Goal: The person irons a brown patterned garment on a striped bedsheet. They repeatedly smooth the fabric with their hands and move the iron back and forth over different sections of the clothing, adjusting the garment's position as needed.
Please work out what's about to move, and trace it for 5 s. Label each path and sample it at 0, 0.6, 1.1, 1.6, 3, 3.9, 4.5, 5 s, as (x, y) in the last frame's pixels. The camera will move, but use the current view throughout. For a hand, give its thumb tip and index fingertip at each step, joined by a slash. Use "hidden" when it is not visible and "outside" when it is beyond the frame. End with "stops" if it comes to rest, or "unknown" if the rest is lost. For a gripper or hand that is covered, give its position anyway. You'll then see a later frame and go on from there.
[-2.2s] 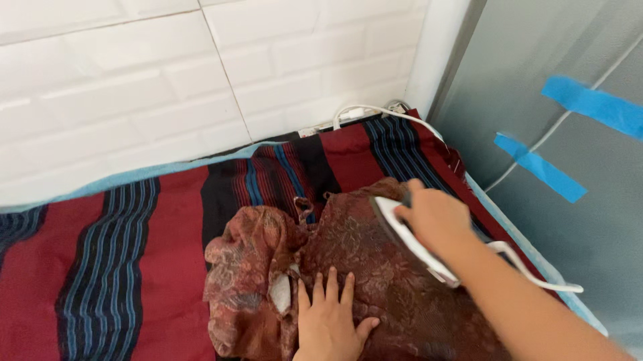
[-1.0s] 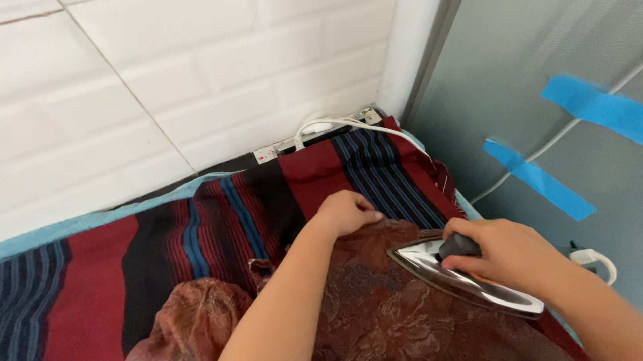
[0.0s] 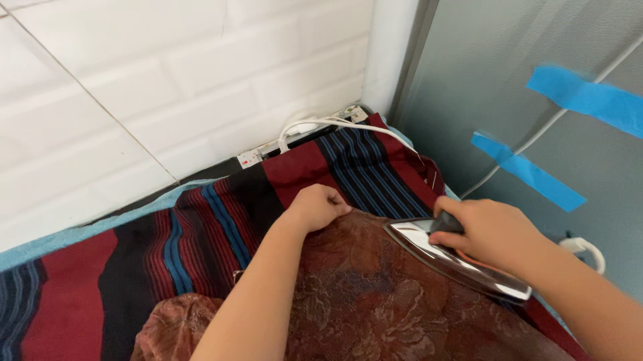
gray and chrome clothes iron: (458, 254) (410, 223) (400, 209) (397, 212) (355, 200) (364, 194) stops
brown patterned garment: (377, 299) (368, 295) (360, 305) (353, 329) (345, 319) (366, 353) outside (478, 352)
left hand: (349, 210)/(342, 209) (322, 195)/(308, 199) (311, 253)/(295, 247) (286, 272)/(275, 264) (294, 282)/(285, 262) (266, 327)/(232, 288) outside/(225, 325) (302, 286)/(301, 254)
right hand: (427, 240)/(439, 221) (377, 219)/(388, 197) (374, 200)/(379, 179) (365, 219)/(363, 201) (329, 204)/(317, 176) (406, 258)/(396, 238) (563, 275)/(559, 245) (620, 269)/(614, 251)

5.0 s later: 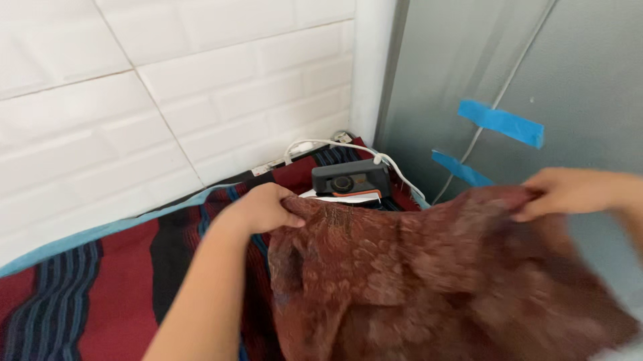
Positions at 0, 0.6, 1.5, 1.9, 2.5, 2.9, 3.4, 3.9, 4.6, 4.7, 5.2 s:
gray and chrome clothes iron: (349, 186) (349, 186) (349, 186) (349, 186) (349, 186) (349, 186) (349, 186) (349, 186) (340, 188) (340, 189) (456, 249)
brown patterned garment: (422, 276) (403, 290) (399, 304) (403, 316) (407, 306) (413, 305) (415, 291) (415, 286) (401, 283) (399, 285) (397, 291)
left hand: (301, 226)/(301, 211) (299, 283)/(275, 268) outside/(265, 328) unknown
right hand: (516, 220)/(519, 213) (513, 275)/(529, 278) outside outside (454, 286)/(446, 269) (476, 301)/(462, 289) (475, 225)/(475, 220) (516, 276)/(512, 273) (345, 182)/(327, 159) (347, 180)/(331, 164) (465, 230)/(451, 215)

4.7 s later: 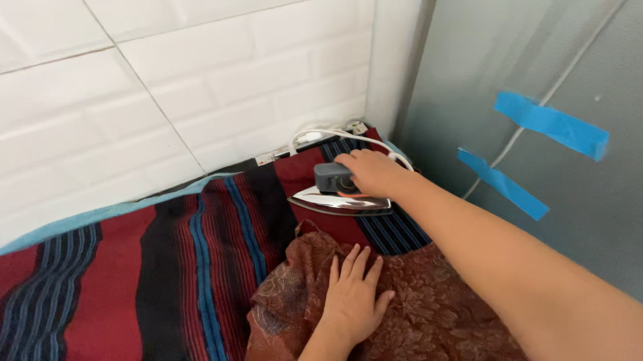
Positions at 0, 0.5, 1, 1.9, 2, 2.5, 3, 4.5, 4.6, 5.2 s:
gray and chrome clothes iron: (348, 191) (472, 271) (460, 274) (400, 269) (414, 271) (413, 272) (407, 271) (404, 198) stops
brown patterned garment: (402, 306) (399, 314) (394, 330) (394, 332) (392, 338) (380, 344) (378, 342) (392, 319) (388, 320) (394, 326)
left hand: (394, 293)/(378, 259) (368, 282)/(348, 246) (362, 319)/(329, 262) (378, 344)/(380, 336) (361, 347)/(361, 335) (275, 306)/(276, 299) (240, 284)/(239, 273) outside outside (299, 239)/(304, 230)
right hand: (355, 182)/(339, 163) (485, 254)/(471, 234) (472, 266)/(453, 238) (409, 262)/(397, 243) (419, 266)/(408, 249) (426, 262)/(403, 253) (423, 262)/(401, 251) (408, 333)/(399, 320) (415, 341)/(405, 328) (399, 269)/(395, 254)

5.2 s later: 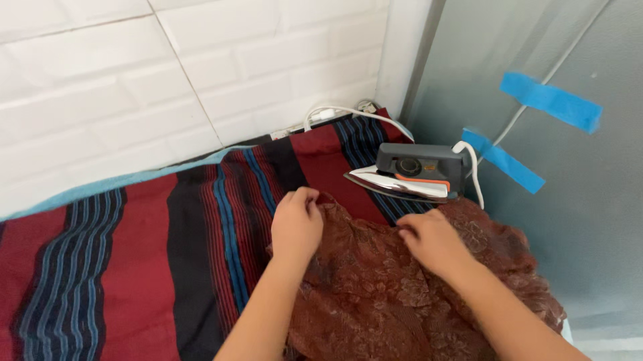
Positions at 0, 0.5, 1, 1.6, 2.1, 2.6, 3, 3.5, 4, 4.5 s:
gray and chrome clothes iron: (413, 172) (413, 172) (413, 172) (413, 172) (413, 172) (413, 175) (432, 199) (402, 200) (411, 204) (412, 201)
brown patterned garment: (402, 286) (403, 271) (400, 268) (399, 266) (400, 263) (406, 260) (401, 259) (393, 261) stops
left hand: (315, 205)/(319, 197) (342, 222)/(344, 213) (354, 211)/(352, 210) (341, 203)/(334, 201) (353, 207)/(346, 201) (347, 201)/(335, 203) (334, 198)/(330, 201) (327, 199)/(324, 196) (322, 196)/(321, 191) (339, 247)/(344, 225)
right hand: (406, 237)/(403, 224) (409, 238)/(403, 224) (418, 229)/(422, 234) (407, 223)/(412, 221) (407, 220)/(405, 207) (405, 167)/(392, 143) (434, 202)/(416, 187) (399, 185)/(386, 171) (405, 193)/(394, 176) (402, 201)/(388, 176)

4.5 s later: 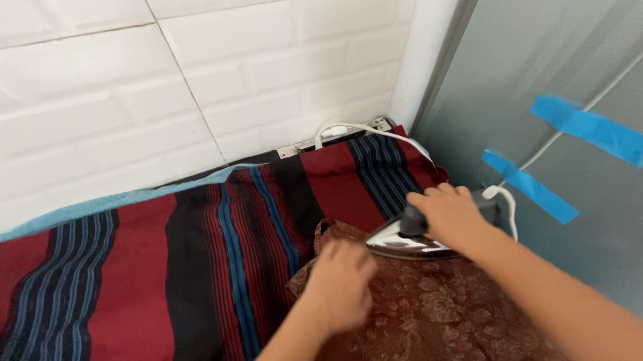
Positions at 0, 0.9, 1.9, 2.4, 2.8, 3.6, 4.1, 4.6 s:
gray and chrome clothes iron: (434, 231) (412, 232) (389, 261) (401, 256) (392, 255) (392, 231) (394, 220) (397, 192)
brown patterned garment: (417, 303) (403, 302) (410, 329) (408, 335) (411, 342) (397, 333) (392, 332) (386, 320)
left hand: (360, 285)/(365, 260) (345, 317)/(351, 316) (319, 358)/(290, 341) outside/(282, 345) outside/(281, 339) outside/(279, 344) (301, 325)/(280, 315) (320, 321)/(293, 307)
right hand: (425, 233)/(410, 204) (404, 234)/(395, 210) (399, 256)/(376, 245) (407, 254)/(388, 247) (400, 249)/(381, 244) (394, 226)/(376, 217) (397, 211)/(383, 201) (380, 178)/(371, 149)

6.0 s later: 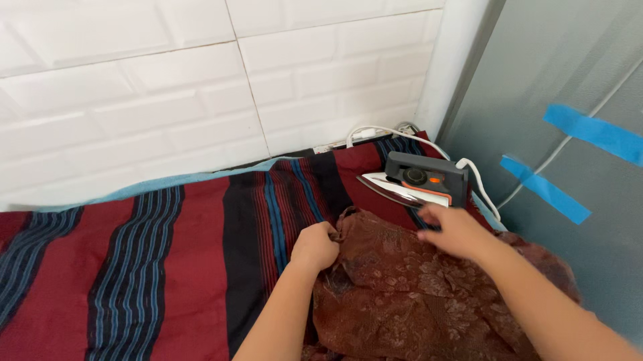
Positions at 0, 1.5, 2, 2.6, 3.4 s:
brown patterned garment: (417, 293) (454, 311) (439, 307) (432, 300) (437, 306)
left hand: (335, 241)/(333, 233) (377, 345)/(339, 312) (366, 339)/(332, 303) (360, 326)/(352, 316) (379, 241)/(361, 236)
right hand: (418, 234)/(420, 211) (443, 239)/(441, 217) (405, 218)/(400, 214) (389, 168)/(386, 167) (453, 259)/(460, 241)

